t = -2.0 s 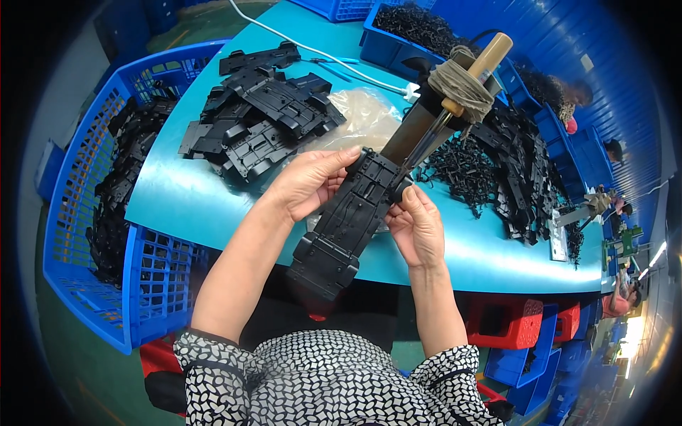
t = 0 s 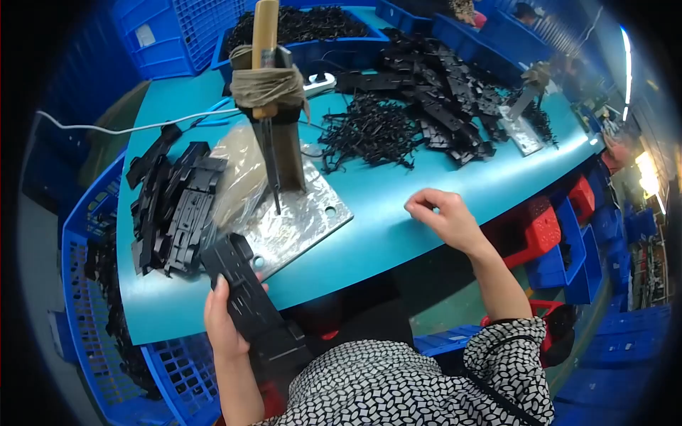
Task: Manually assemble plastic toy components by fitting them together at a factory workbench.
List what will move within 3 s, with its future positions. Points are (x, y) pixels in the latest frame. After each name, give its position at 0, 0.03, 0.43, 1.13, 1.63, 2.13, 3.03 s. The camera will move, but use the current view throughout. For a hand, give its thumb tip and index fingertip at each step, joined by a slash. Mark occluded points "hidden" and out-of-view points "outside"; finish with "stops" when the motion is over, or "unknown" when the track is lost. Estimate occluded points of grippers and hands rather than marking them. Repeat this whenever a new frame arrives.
black plastic toy car chassis: (254, 309) (260, 310) (284, 318) (315, 314) (329, 315) (335, 325) (360, 367)
small black plastic clip: hidden hidden (419, 169) (402, 223) (396, 215) (328, 285) hidden
left hand: (217, 280)/(236, 267) (227, 280)/(245, 267) (264, 296)/(269, 273) (304, 294)/(309, 269) (330, 289)/(327, 261) (339, 299)/(332, 275) (362, 333)/(356, 302)
right hand: (415, 222)/(414, 220) (418, 209)/(418, 207) (420, 174)/(426, 166) (404, 203)/(407, 195) (405, 221)/(404, 209) (344, 289)/(334, 280) (365, 327)/(366, 320)

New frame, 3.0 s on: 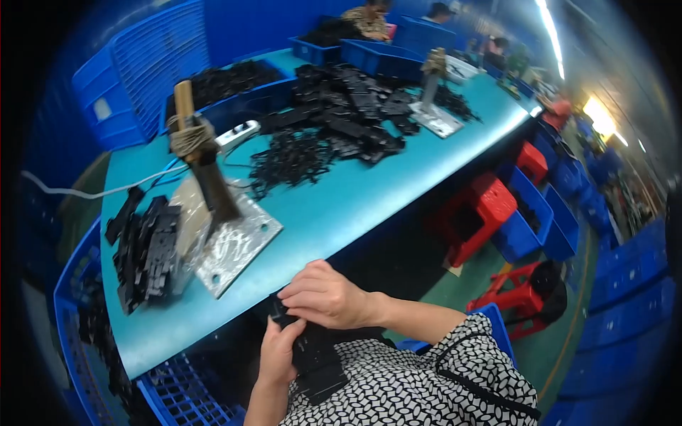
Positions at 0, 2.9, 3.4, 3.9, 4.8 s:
black plastic toy car chassis: (309, 351) (284, 333) (244, 325) (240, 325) (240, 317)
small black plastic clip: hidden (273, 298) (229, 291) (222, 291) (224, 286)
left hand: (301, 321)/(292, 297) (256, 294)/(280, 290) (211, 291)/(235, 283) (202, 294)/(228, 280) (202, 287)/(228, 273)

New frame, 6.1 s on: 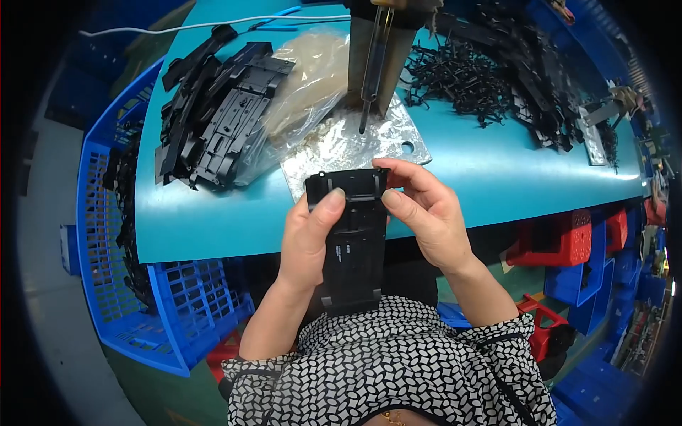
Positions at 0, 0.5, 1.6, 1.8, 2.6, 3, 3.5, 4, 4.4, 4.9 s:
black plastic toy car chassis: (351, 241) (346, 247) (343, 262) (343, 261) (340, 252) (362, 239) (397, 244) (381, 228) (373, 225) (376, 221)
small black plastic clip: (361, 197) (359, 189) (366, 221) (366, 223) hidden hidden hidden hidden hidden hidden
left hand: (334, 190)/(361, 182) (334, 178)/(357, 178) (349, 221)/(355, 206) (351, 225)/(353, 206) (284, 199)/(338, 185) (313, 206)/(342, 178) (339, 182)/(352, 170) (340, 173)/(354, 167) (329, 162)/(344, 165) (340, 147)/(352, 158)
right hand: (383, 200)/(377, 163) (383, 203)/(377, 181) (385, 228)/(377, 215) (382, 229)/(375, 217) (347, 237)/(352, 193) (356, 230)/(368, 178) (427, 180)/(380, 182) (414, 160)/(390, 162) (407, 157)/(386, 158) (418, 149)/(399, 156)

